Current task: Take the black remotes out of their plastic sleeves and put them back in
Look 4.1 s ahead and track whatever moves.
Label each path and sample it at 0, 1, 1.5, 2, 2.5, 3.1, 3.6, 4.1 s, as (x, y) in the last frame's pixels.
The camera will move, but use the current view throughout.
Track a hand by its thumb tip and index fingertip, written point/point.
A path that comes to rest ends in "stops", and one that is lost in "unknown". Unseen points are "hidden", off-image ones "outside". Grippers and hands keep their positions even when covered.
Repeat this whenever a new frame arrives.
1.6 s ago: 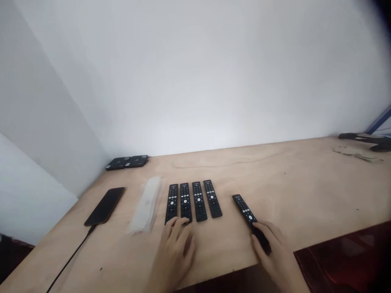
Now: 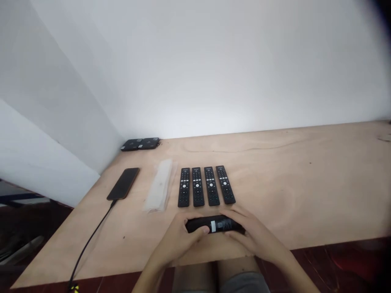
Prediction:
black remote control: (215, 225) (216, 228) (216, 228) (214, 231) (213, 233) (221, 235) (267, 224) (250, 190)
left hand: (207, 227)/(207, 223) (187, 236)/(189, 220) (183, 238)/(185, 221) (190, 243)/(194, 224) (199, 241)/(204, 226) (205, 247)/(208, 228) (203, 241)/(206, 238) (203, 241)/(206, 239)
right hand: (227, 231)/(217, 213) (226, 235)/(217, 220) (226, 236)/(217, 220) (225, 239)/(217, 222) (223, 242)/(214, 221) (231, 241)/(221, 227) (275, 222)/(269, 219) (259, 192)/(253, 190)

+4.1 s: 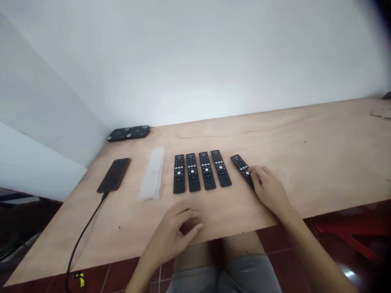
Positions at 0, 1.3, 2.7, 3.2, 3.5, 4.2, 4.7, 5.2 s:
black remote control: (245, 172) (237, 164) stops
black remote control: (179, 173) (179, 173) (203, 217) (242, 210) (240, 207) (236, 211) (237, 208) (231, 211)
clear plastic sleeve: (152, 173) (152, 173) (159, 201) (170, 215) (176, 212) (177, 212) (181, 219) (182, 217)
left hand: (200, 223)/(202, 221) (192, 220)/(182, 237) (174, 225)/(178, 220) (200, 217)/(203, 215) (204, 207)/(206, 219) (207, 212)/(208, 209) (211, 217)/(214, 213) (214, 221)/(216, 211)
right hand: (254, 173)/(248, 172) (229, 197)/(235, 207) (211, 225)/(205, 212) (253, 219)/(242, 201) (253, 217)/(241, 199) (247, 216)/(234, 206) (246, 214)/(233, 200) (241, 217)/(228, 202)

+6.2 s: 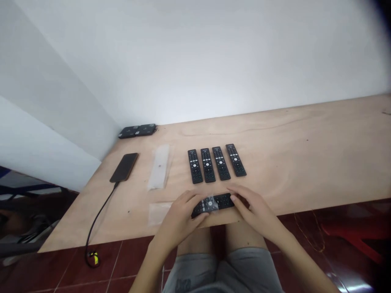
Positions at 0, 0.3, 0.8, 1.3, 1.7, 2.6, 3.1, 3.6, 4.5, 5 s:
black remote control: (208, 204) (191, 210) (205, 206) (194, 205) (183, 191) (180, 166) stops
black remote control: (195, 166) (195, 166) (195, 166) (195, 166) (195, 166) (195, 166) (195, 167) (208, 190) (218, 198) (218, 198)
clear plastic sleeve: (183, 210) (189, 211) (208, 206) (197, 207) (185, 195) (180, 170) stops
left hand: (203, 212)/(209, 198) (213, 210)/(222, 198) (209, 214)/(214, 203) (195, 217)/(200, 204) (191, 204)/(193, 190) (180, 176)/(187, 165) (187, 181)/(199, 175) (209, 208)/(219, 199) (193, 202)/(199, 199) (154, 187)/(157, 185)
right hand: (232, 197)/(224, 187) (219, 202)/(213, 189) (233, 200)/(230, 201) (218, 221)/(217, 222) (197, 237)/(195, 221) (205, 221)/(201, 217) (213, 208)/(219, 214) (215, 210)/(213, 193) (231, 205)/(223, 199) (232, 203)/(224, 197)

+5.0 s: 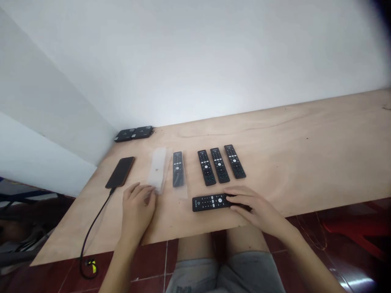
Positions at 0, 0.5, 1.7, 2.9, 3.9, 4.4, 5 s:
black remote control: (218, 201) (221, 204) (225, 208) (210, 213) (193, 219) (223, 209) (210, 196)
clear plastic sleeve: (156, 171) (159, 203) (166, 214) (180, 222) (197, 217) (226, 209) (213, 199)
left hand: (153, 191)/(155, 189) (187, 213)/(188, 213) (197, 217)/(200, 203) (212, 220)/(216, 200) (218, 220)/(226, 200) (214, 216)/(222, 212) (200, 201)/(209, 190)
right hand: (232, 206)/(224, 201) (235, 211)/(230, 204) (237, 214)/(233, 208) (221, 218)/(210, 200) (225, 210)/(218, 195) (253, 213)/(251, 216) (232, 228)/(225, 231)

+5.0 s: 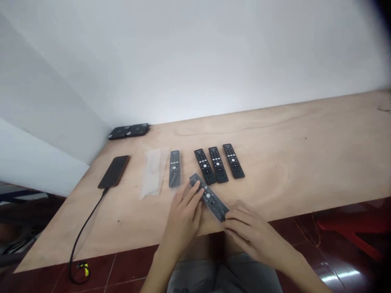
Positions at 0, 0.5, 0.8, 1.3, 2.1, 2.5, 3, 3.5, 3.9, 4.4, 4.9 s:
black remote control: (208, 197) (194, 176) (188, 165) stops
black remote control: (205, 166) (205, 166) (205, 166) (205, 166) (205, 166) (204, 165) (214, 188) (234, 195) (238, 204) (244, 201) (239, 209)
clear plastic sleeve: (211, 200) (195, 180) (188, 169) stops
clear plastic sleeve: (152, 173) (152, 173) (152, 173) (152, 173) (152, 173) (152, 173) (152, 173) (153, 173) (165, 197) (176, 204) (176, 194)
left hand: (197, 202)/(207, 191) (183, 199)/(185, 190) (183, 199)/(184, 185) (183, 201)/(184, 188) (182, 203)/(186, 191) (185, 201)/(184, 190) (185, 201)/(186, 194) (147, 195)/(151, 194) (181, 218)/(185, 219) (201, 215)/(206, 219) (208, 214)/(210, 208)
right hand: (231, 230)/(223, 233) (202, 217)/(193, 204) (191, 207)/(186, 190) (193, 204)/(190, 187) (191, 208)/(185, 191) (203, 194)/(200, 177) (217, 206)/(217, 205) (241, 204)/(236, 191) (245, 210)/(237, 196) (252, 208)/(245, 194) (250, 214)/(239, 200)

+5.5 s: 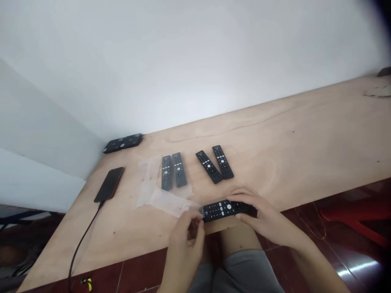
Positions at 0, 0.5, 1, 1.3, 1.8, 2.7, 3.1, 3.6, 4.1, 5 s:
black remote control: (228, 208) (227, 207) (221, 208) (215, 209) (209, 210) (201, 213) (176, 221) (191, 216) (222, 211) (218, 202)
clear plastic sleeve: (170, 202) (170, 202) (167, 211) (165, 211) (166, 219) (166, 221) (174, 221) (191, 216) (223, 212) (220, 205)
left hand: (202, 222)/(204, 222) (194, 222)/(196, 210) (196, 221)/(199, 208) (195, 221)/(197, 208) (198, 221)/(199, 205) (192, 222)/(196, 209) (203, 221)/(209, 207) (196, 222)/(198, 210) (210, 218)/(221, 210) (190, 199)/(193, 190)
right hand: (237, 213)/(227, 199) (236, 211)/(225, 196) (231, 213)/(219, 197) (227, 214)/(216, 190) (220, 213)/(209, 192) (229, 201)/(222, 190) (208, 212)/(200, 199) (220, 210)/(213, 210) (254, 221)/(250, 222) (242, 228)/(239, 231)

